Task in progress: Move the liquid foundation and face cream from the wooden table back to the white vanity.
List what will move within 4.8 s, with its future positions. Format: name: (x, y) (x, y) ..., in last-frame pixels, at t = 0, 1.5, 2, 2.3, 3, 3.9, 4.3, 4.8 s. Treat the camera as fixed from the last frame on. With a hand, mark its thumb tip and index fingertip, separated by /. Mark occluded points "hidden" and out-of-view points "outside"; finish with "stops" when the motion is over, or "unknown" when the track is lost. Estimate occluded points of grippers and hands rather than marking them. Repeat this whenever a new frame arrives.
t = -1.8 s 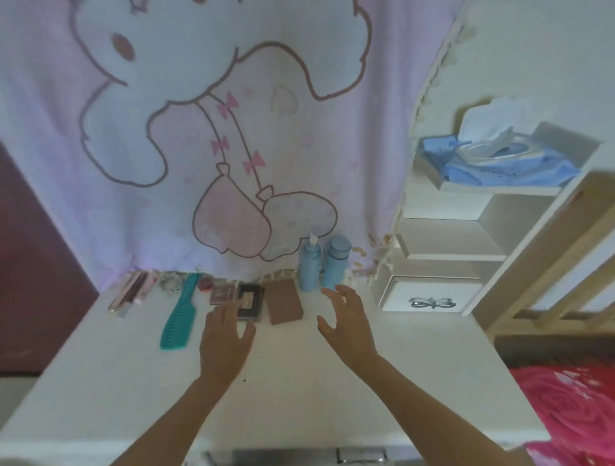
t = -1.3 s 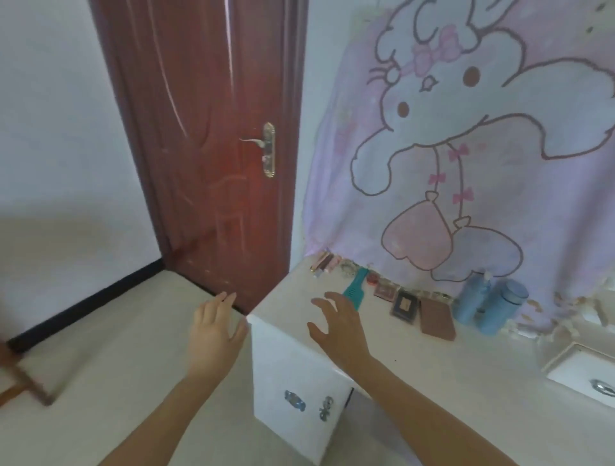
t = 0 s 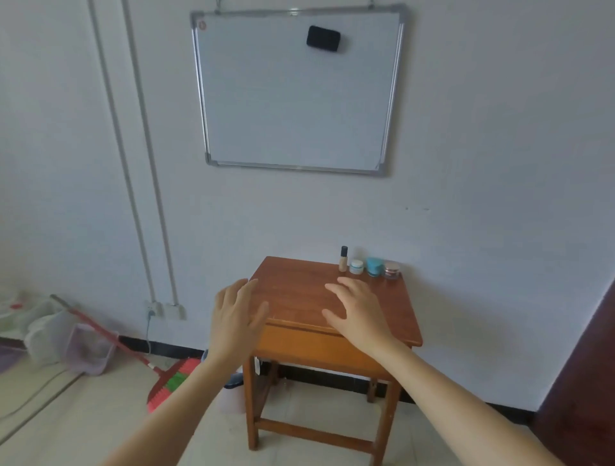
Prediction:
liquid foundation bottle with black cap: (343, 259) (343, 259) (343, 259) (342, 259) (324, 259) (334, 273) (334, 429) outside
small face cream jar with white lid: (357, 266) (357, 266) (357, 266) (355, 265) (350, 269) (358, 311) outside hidden
left hand: (263, 299)/(255, 276) (331, 261)/(328, 255) (342, 265)/(335, 259) (346, 263)/(344, 261) (329, 265)/(328, 259) (336, 284)/(336, 272) (312, 455)/(331, 445) outside
right hand: (322, 305)/(324, 278) (359, 269)/(360, 262) (352, 276)/(355, 264) (353, 271)/(354, 258) (344, 273)/(350, 261) (345, 307)/(366, 299) outside unknown

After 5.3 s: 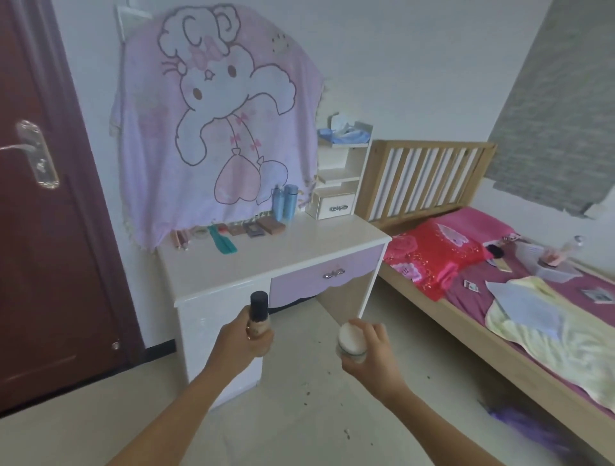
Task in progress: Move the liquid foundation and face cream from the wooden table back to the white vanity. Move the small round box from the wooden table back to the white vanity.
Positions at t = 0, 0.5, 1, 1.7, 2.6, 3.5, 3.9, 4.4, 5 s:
liquid foundation bottle with black cap: (258, 318) (318, 262) (324, 237) (298, 212) (285, 216) (289, 211) (289, 211) hidden hidden
small face cream jar with white lid: (352, 341) (374, 282) (360, 249) (327, 227) (299, 217) (302, 214) (302, 214) hidden hidden
left hand: (267, 338)/(256, 332) (323, 276)/(315, 270) (332, 241)/(324, 242) (308, 214)/(299, 216) (292, 217)/(280, 217) (282, 209)/(274, 213) (268, 222)/(253, 230) (349, 308)/(334, 312) unknown
right hand: (340, 353)/(347, 322) (368, 290)/(371, 271) (355, 255)/(356, 241) (325, 231)/(323, 221) (300, 221)/(295, 214) (298, 227)/(291, 215) (275, 233)/(266, 221) (278, 293)/(259, 271) outside

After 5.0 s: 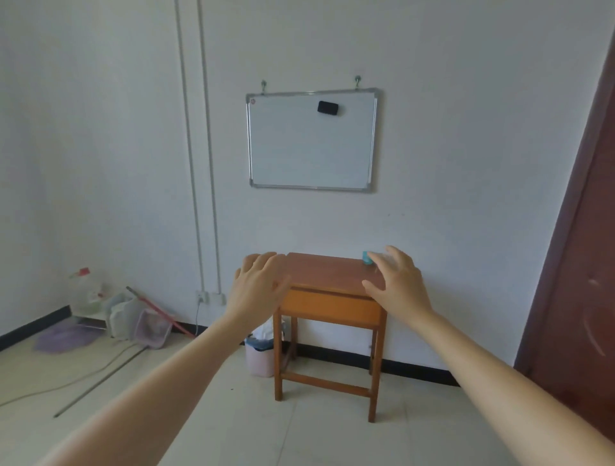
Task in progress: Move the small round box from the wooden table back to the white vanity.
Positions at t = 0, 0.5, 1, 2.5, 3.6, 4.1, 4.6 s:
teal blue jar: (367, 258) (367, 258) (367, 258) (367, 254) (401, 254) (464, 273) (478, 321)
small round pink box: (381, 261) (381, 261) (381, 261) (379, 259) (424, 266) (473, 295) (417, 360)
left hand: (287, 271)/(283, 249) (288, 232)/(284, 218) (287, 213)/(287, 203) (370, 258)/(363, 251) (403, 259)/(401, 249) (454, 275)/(469, 264) (446, 316)/(482, 310)
right hand: (361, 278)/(367, 250) (354, 232)/(359, 213) (337, 215)/(342, 201) (377, 257)/(381, 251) (411, 260)/(430, 255) (453, 283)/(485, 281) (403, 339)/(430, 344)

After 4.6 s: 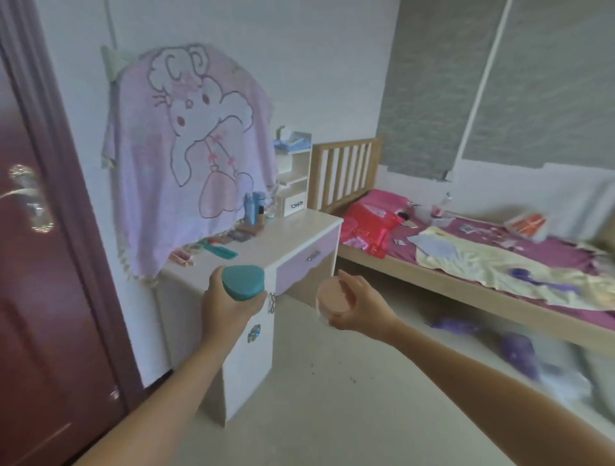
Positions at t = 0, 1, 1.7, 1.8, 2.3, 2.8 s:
teal blue jar: (243, 282) (277, 246) (304, 226) (295, 229) (273, 228) (273, 227)
small round pink box: (333, 298) (326, 242) (343, 218) (333, 219) (301, 220) (286, 223)
left hand: (270, 296)/(239, 271) (289, 244)/(275, 230) (319, 220)/(306, 212) (309, 225)/(297, 215) (284, 220)/(273, 220) (283, 219)/(272, 221)
right hand: (328, 320)/(337, 269) (317, 241)/(327, 225) (341, 216)/(343, 205) (333, 218)/(334, 205) (300, 217)/(301, 209) (287, 221)/(286, 213)

